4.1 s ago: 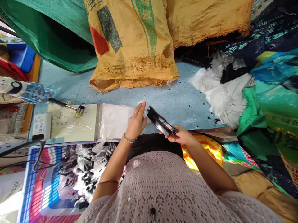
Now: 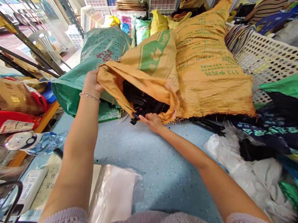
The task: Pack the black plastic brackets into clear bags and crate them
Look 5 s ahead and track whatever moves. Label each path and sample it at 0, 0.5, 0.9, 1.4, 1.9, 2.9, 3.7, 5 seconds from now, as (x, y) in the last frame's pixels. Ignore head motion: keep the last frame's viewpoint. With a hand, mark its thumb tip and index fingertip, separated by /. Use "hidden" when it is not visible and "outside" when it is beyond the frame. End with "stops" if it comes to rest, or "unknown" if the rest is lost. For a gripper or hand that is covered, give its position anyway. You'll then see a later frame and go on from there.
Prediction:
orange woven sack with green stripe: (147, 77) (149, 81) (152, 79) (152, 77) (154, 82) (160, 138) stops
black plastic bracket: hidden hidden hidden hidden hidden outside (166, 220) outside
black plastic bracket: hidden hidden hidden hidden hidden (141, 157) (141, 157) (157, 185)
right hand: (147, 120)/(139, 118) (169, 108)/(172, 96) (170, 97)/(169, 89) (173, 87)/(176, 86) (176, 103)/(175, 100) (171, 196)/(166, 187) (146, 171)/(145, 165) (161, 182)/(165, 179)

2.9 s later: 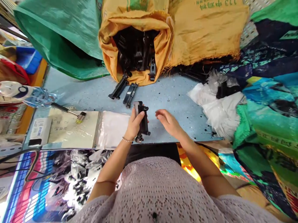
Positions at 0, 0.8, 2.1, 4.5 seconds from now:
black plastic bracket: (142, 120) (150, 128) (168, 113) (168, 113)
black plastic bracket: (130, 95) (130, 95) (143, 108) (158, 118)
left hand: (144, 111)/(144, 106) (151, 114)/(149, 116) (144, 106)/(146, 104) (144, 112)/(142, 108)
right hand: (154, 118)/(152, 117) (136, 106)/(135, 106) (148, 111)/(152, 113) (157, 71)/(154, 73)

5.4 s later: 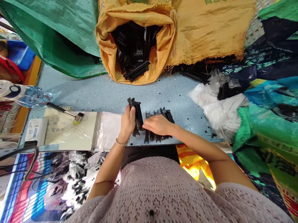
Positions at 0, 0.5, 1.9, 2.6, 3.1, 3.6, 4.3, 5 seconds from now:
black plastic bracket: (136, 115) (143, 132) stops
black plastic bracket: (138, 71) (132, 69) hidden (132, 133) (152, 107) (129, 120) (136, 134) (137, 125)
clear plastic bag: hidden hidden hidden hidden (126, 130) (122, 130) (129, 126) (133, 112)
left hand: (135, 107)/(136, 107) (140, 116)/(137, 111) unknown
right hand: (142, 125)/(147, 127) (138, 73)/(138, 67) (141, 97)/(143, 101) (147, 121)/(140, 113) (157, 123)/(156, 116) (138, 128)/(137, 128) (149, 135)/(142, 143) (138, 124)/(137, 124)

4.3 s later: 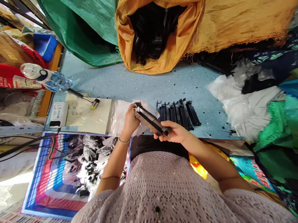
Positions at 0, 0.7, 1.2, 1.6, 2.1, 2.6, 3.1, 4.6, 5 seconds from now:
black plastic bracket: (172, 114) (172, 114) (172, 114) (172, 114) (172, 114) (172, 114) hidden (159, 116) (156, 112)
black plastic bracket: (162, 112) (162, 112) (162, 112) (162, 112) (162, 112) (156, 113) (170, 103) (119, 147) hidden
black plastic bracket: (151, 120) (152, 111) (143, 122) hidden hidden hidden hidden hidden hidden
clear plastic bag: (142, 115) (148, 100) (146, 113) hidden hidden hidden hidden hidden hidden
clear plastic bag: hidden hidden hidden (143, 109) (140, 117) (135, 110) (145, 114) (119, 149) hidden
left hand: (139, 114)/(141, 104) (152, 124)/(160, 111) (140, 129)/(144, 121) (108, 149)/(102, 155) (143, 115)/(138, 116) (136, 109)/(138, 104) (141, 112)/(146, 106) (128, 149)/(125, 152) (132, 114)/(132, 116)
right hand: (165, 122)/(156, 130) (152, 112)/(151, 113) (155, 99)/(150, 98) (146, 98)/(153, 101) (141, 102)/(151, 107) (160, 120)/(160, 110) (170, 109)/(168, 112) (168, 120)/(169, 119) (159, 118)/(156, 118)

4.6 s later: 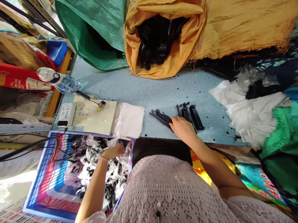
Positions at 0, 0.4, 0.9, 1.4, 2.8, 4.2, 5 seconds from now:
black plastic bracket: (185, 114) (185, 114) (185, 114) (185, 114) (185, 114) (169, 111) hidden
black plastic bracket: (162, 118) (160, 114) (139, 109) (145, 129) hidden hidden hidden
clear plastic bag: hidden hidden hidden hidden (141, 119) (162, 111) hidden
left hand: (131, 151)/(127, 153) (136, 116)/(135, 118) (126, 120)/(123, 120) (128, 123)/(132, 110) (143, 131)/(140, 130) (161, 134)/(172, 125) unknown
right hand: (172, 123)/(172, 122) (163, 121)/(159, 120) (140, 116)/(141, 119) (152, 133)/(150, 136) (142, 114)/(145, 112) (165, 124)/(166, 117) (187, 119)/(189, 113)

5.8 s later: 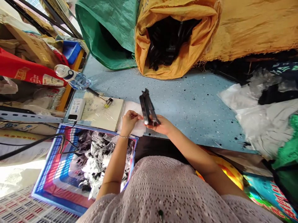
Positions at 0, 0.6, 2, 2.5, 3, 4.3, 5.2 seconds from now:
black plastic bracket: (148, 108) (145, 121) hidden hidden hidden hidden hidden
black plastic bracket: hidden hidden hidden hidden hidden (163, 119) (177, 116)
clear plastic bag: (135, 119) (138, 116) (122, 141) hidden hidden hidden hidden
left hand: (137, 117)/(138, 116) (138, 127)/(145, 118) (132, 147)/(131, 143) (157, 88)/(157, 83) unknown
right hand: (149, 116)/(147, 117) (147, 124)/(146, 128) (160, 119)/(157, 118) (167, 53)/(181, 38) (166, 53)/(183, 39) (173, 108)/(173, 116) (163, 84)/(162, 93)

